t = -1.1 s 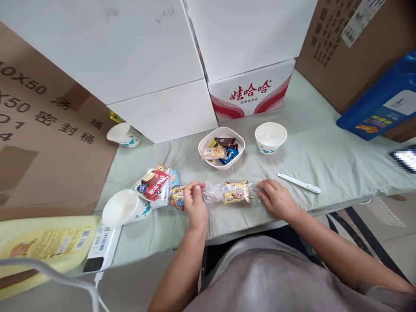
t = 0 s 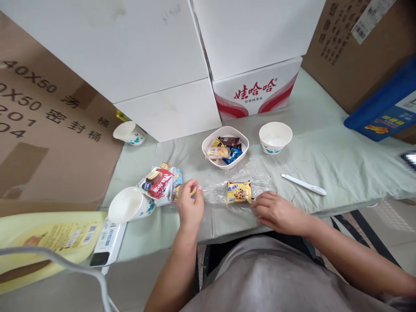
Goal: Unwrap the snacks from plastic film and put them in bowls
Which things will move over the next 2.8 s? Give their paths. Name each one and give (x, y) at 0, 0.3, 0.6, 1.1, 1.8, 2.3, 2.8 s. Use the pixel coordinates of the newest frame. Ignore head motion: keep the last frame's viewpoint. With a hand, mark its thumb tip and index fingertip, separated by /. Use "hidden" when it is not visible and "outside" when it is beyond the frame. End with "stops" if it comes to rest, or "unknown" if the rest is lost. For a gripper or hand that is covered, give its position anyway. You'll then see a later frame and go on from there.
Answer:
clear plastic film: (233, 196) (241, 198) (243, 200) (241, 198) (241, 198) (244, 203) (246, 202)
yellow and brown snack packets: (239, 192) (241, 193) (239, 189) (216, 149) (231, 135) stops
left hand: (199, 188)/(198, 183) (233, 204)/(239, 190) (233, 198)/(235, 181) (218, 152)/(215, 150) (228, 197)/(225, 184) (216, 225)/(223, 225) (214, 209)/(217, 204)
right hand: (257, 219)/(258, 218) (255, 215)/(253, 212) (256, 185)/(250, 179) (256, 186)/(251, 180) (261, 190)/(257, 182) (283, 220)/(274, 217) (282, 200)/(278, 200)

